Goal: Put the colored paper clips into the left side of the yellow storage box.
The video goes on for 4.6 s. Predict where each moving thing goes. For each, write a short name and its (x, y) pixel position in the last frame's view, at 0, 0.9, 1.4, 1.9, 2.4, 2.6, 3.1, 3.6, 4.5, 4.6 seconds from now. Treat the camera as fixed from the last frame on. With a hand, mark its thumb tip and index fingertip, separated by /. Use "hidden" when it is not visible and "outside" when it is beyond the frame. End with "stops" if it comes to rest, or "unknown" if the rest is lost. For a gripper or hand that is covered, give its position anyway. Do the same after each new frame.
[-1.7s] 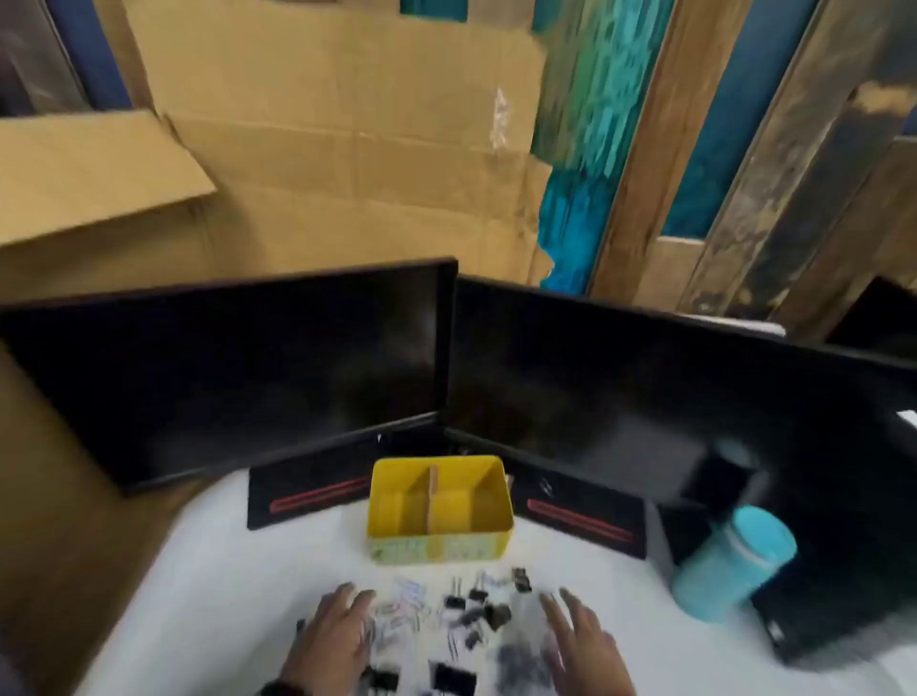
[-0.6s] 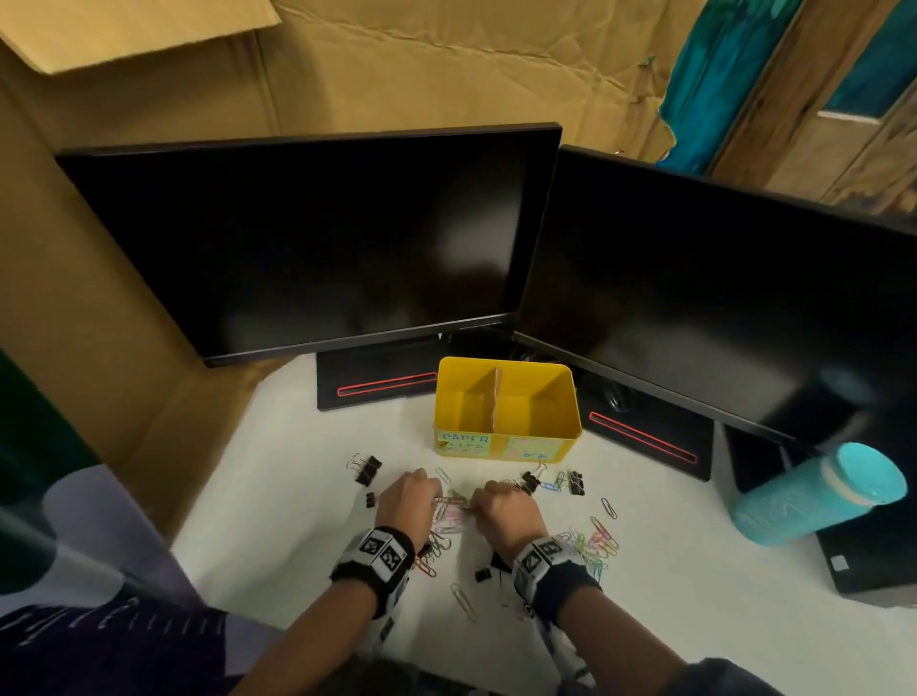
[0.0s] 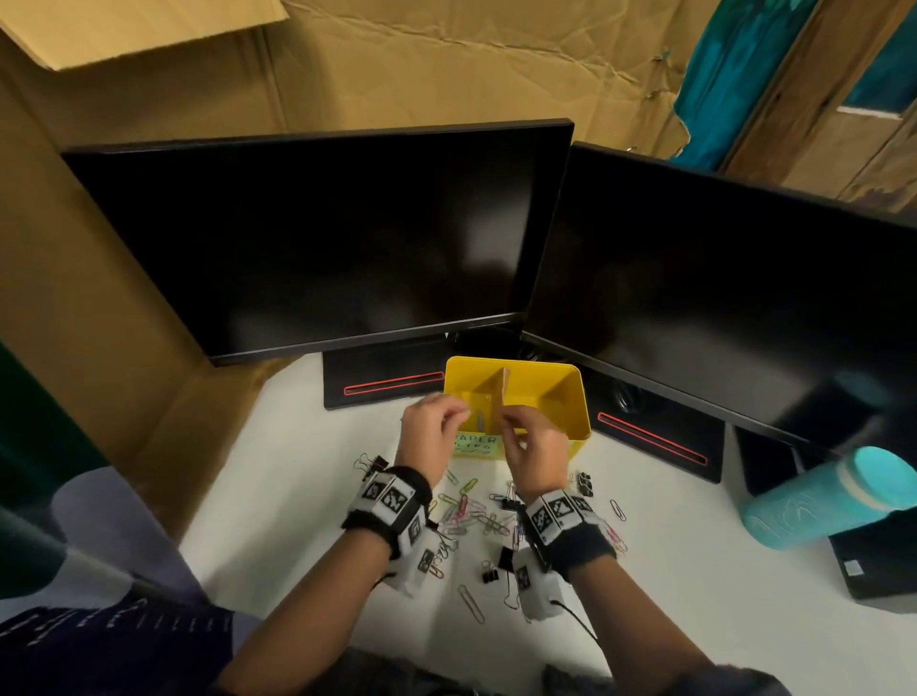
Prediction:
medium black binder clip: hidden hidden hidden hidden (440, 503) (440, 466) (434, 470) stops
bunch of large colored paper clips: hidden hidden hidden (418, 552) (418, 552) (418, 552) (418, 552) (418, 552) (452, 524) (450, 522)
left hand: (464, 413)/(469, 405) (454, 496)/(443, 496) (476, 405)/(470, 414) (444, 508)/(450, 483) (443, 511)/(447, 504) (427, 460)/(431, 453) (382, 538)/(393, 509) (425, 536)/(413, 491) (421, 560)/(422, 554) (424, 551)/(424, 547)
right hand: (505, 422)/(500, 416) (491, 509)/(490, 511) (510, 414)/(503, 409) (486, 539)/(471, 525) (514, 557)/(488, 536) (498, 549)/(467, 517) (444, 571)/(441, 569) (486, 514)/(449, 481) (480, 532)/(490, 533) (487, 496)/(489, 501)

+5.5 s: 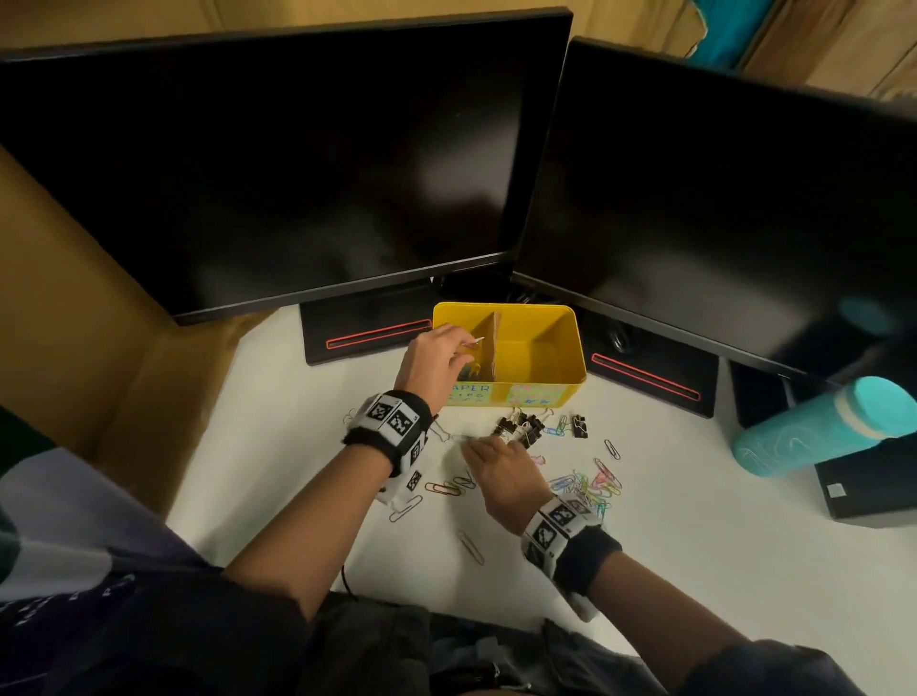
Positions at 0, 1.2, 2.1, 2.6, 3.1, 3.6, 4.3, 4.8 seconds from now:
large black binder clip: hidden (556, 487) (573, 479) stops
bunch of large colored paper clips: hidden (462, 487) (462, 507) (467, 505) (470, 501) (472, 498) (472, 354) (460, 364)
left hand: (472, 359)/(475, 344) (428, 499)/(447, 504) (467, 549)/(458, 499) (431, 542)/(436, 495) (466, 512)/(467, 483) (463, 521)/(456, 516) (464, 368)/(460, 366) (444, 450)/(457, 418)
right hand: (488, 474)/(465, 433) (544, 534)/(516, 478) (520, 527)/(485, 480) (513, 533)/(498, 494) (516, 506)/(494, 474) (490, 506)/(489, 500) (505, 409)/(499, 406) (533, 500)/(529, 445)

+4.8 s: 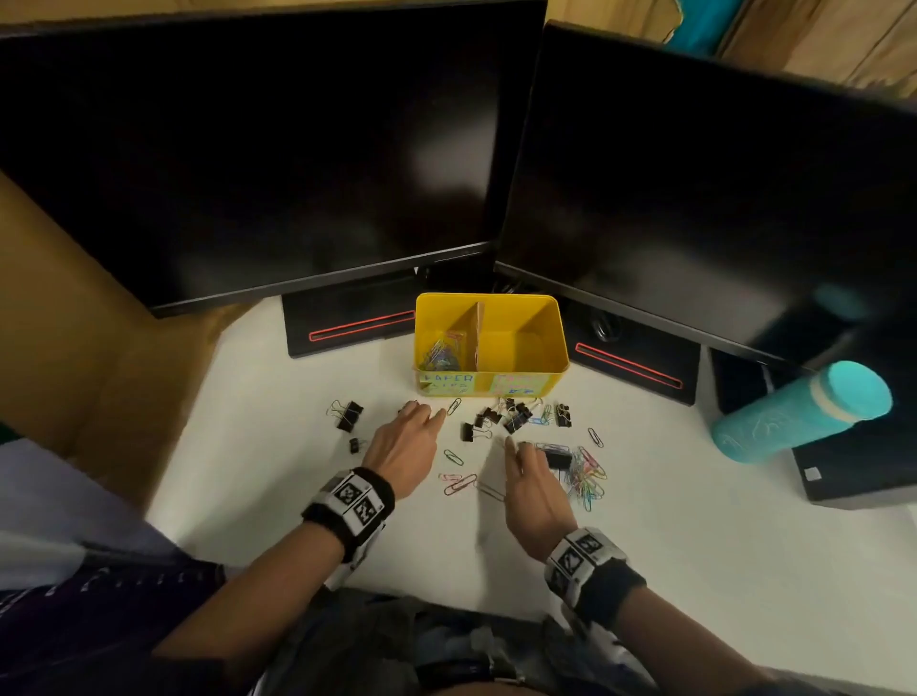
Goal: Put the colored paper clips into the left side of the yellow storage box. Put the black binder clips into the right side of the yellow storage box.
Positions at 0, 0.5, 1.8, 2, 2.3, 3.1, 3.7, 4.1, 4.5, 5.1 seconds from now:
bunch of colored paper clips: (586, 478) (586, 478) hidden hidden (592, 470) (583, 455) (473, 312) (446, 349) stops
left hand: (427, 440)/(441, 408) (454, 514)/(440, 469) (446, 364)/(445, 354) (439, 426)/(440, 416) (433, 488)/(430, 481) (447, 374)/(447, 373) (380, 393)/(387, 377) (450, 440)/(467, 420) (469, 445)/(499, 407) (446, 470)/(444, 419)
right hand: (517, 489)/(512, 434) (480, 549)/(492, 494) (503, 378)/(501, 374) (538, 443)/(531, 440) (574, 455)/(570, 450) (583, 469)/(587, 463) (464, 317)/(465, 321) (578, 343)/(571, 338) (572, 457)/(563, 408) (567, 460)/(541, 414)

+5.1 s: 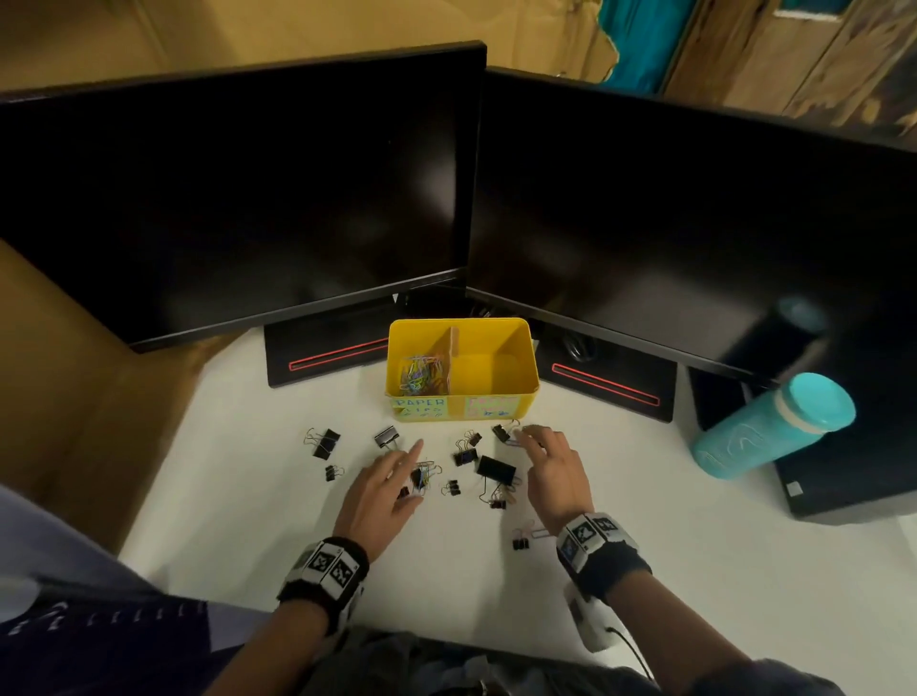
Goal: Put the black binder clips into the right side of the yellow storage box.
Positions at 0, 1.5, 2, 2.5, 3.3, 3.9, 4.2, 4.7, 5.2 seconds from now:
large black binder clip: (496, 469) (496, 469) (496, 469) (492, 467) (464, 461) (449, 457) (443, 456) (432, 454) (423, 452)
left hand: (420, 495)/(418, 444) (433, 377)/(433, 380) (391, 403)/(401, 400) (493, 509)/(498, 490) (444, 481)/(455, 459) (448, 508)/(456, 500) (458, 475)/(459, 472) (386, 382)/(393, 356) (367, 503)/(382, 457)
right hand: (543, 482)/(516, 436) (544, 529)/(533, 520) (462, 380)/(457, 368) (533, 494)/(515, 483) (514, 502)/(499, 477) (537, 533)/(513, 513) (519, 533)/(513, 521) (484, 420)/(485, 418) (439, 473)/(404, 455)

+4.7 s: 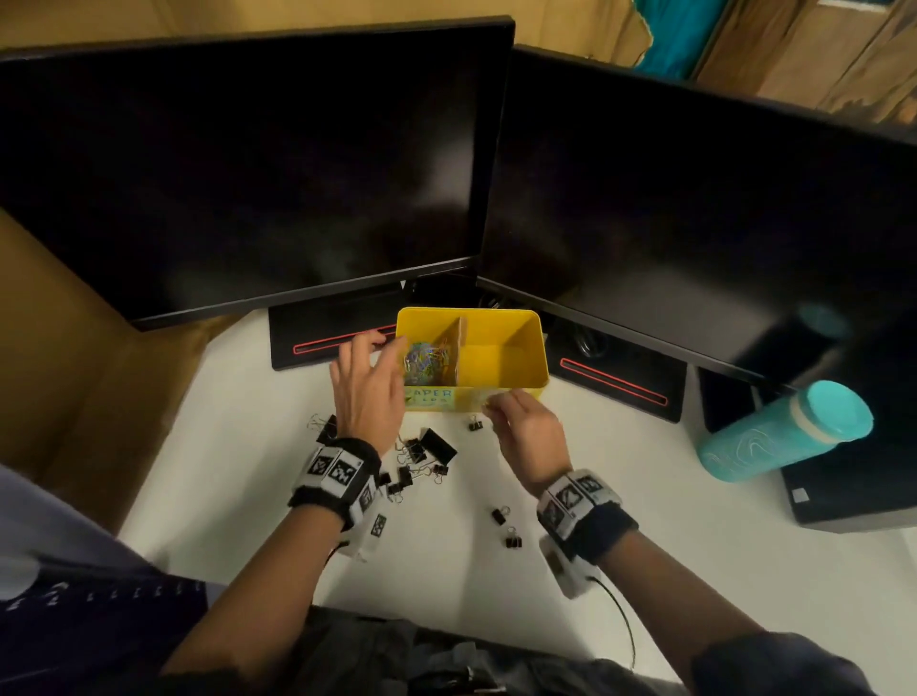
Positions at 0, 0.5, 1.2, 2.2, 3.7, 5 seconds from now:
large black binder clip: (437, 446) (427, 444) (474, 497) stops
medium black binder clip: hidden hidden (390, 463) (384, 475) (364, 456) hidden
left hand: (393, 372)/(401, 345) (369, 493)/(384, 447) (404, 490)/(418, 462) (353, 516)/(394, 486) (361, 474)/(376, 463) (404, 510)/(441, 480)
right hand: (491, 415)/(492, 412) (442, 466)/(407, 446) (524, 488)/(515, 445) (531, 518)/(524, 468) (427, 368)/(415, 352) (520, 375)/(529, 330)

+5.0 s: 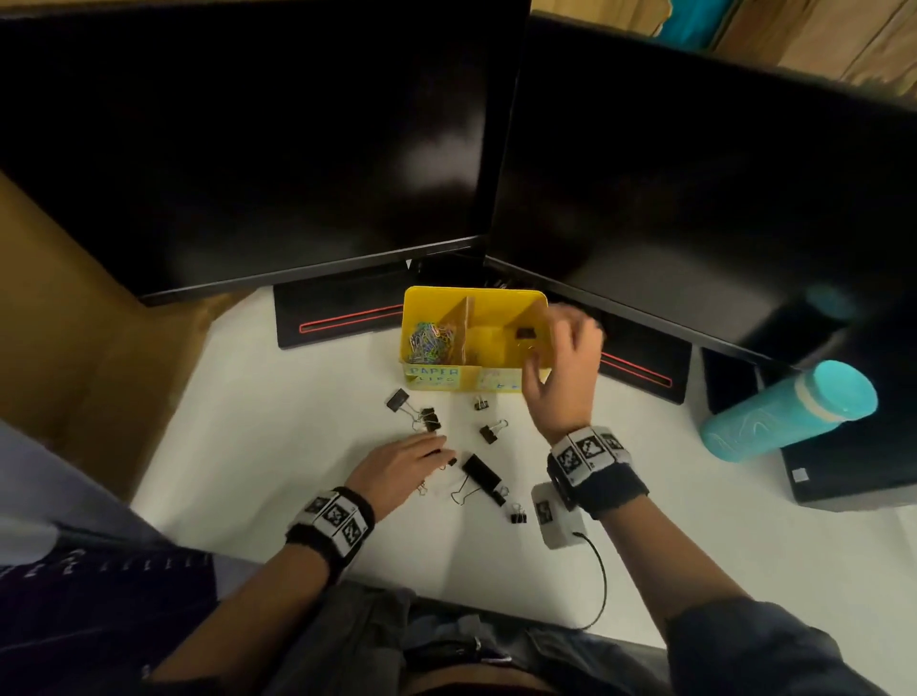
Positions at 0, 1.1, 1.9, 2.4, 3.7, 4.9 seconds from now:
large black binder clip: (481, 474) (504, 451) (512, 434) (502, 339) stops
medium black binder clip: (397, 400) (397, 400) (397, 400) (397, 400) (455, 445) (432, 458)
small black binder clip: (517, 517) (517, 517) (517, 517) (517, 517) (528, 458) hidden
left hand: (411, 486)/(448, 457) (439, 373)/(452, 364) (446, 423)/(448, 421) (402, 433)/(380, 427) (456, 423)/(450, 430) (451, 549)/(452, 477)
right hand: (530, 352)/(539, 307) (519, 454)/(514, 454) (508, 457)/(494, 427) (508, 478)/(518, 461) (527, 471)/(523, 458) (466, 449)/(464, 417)

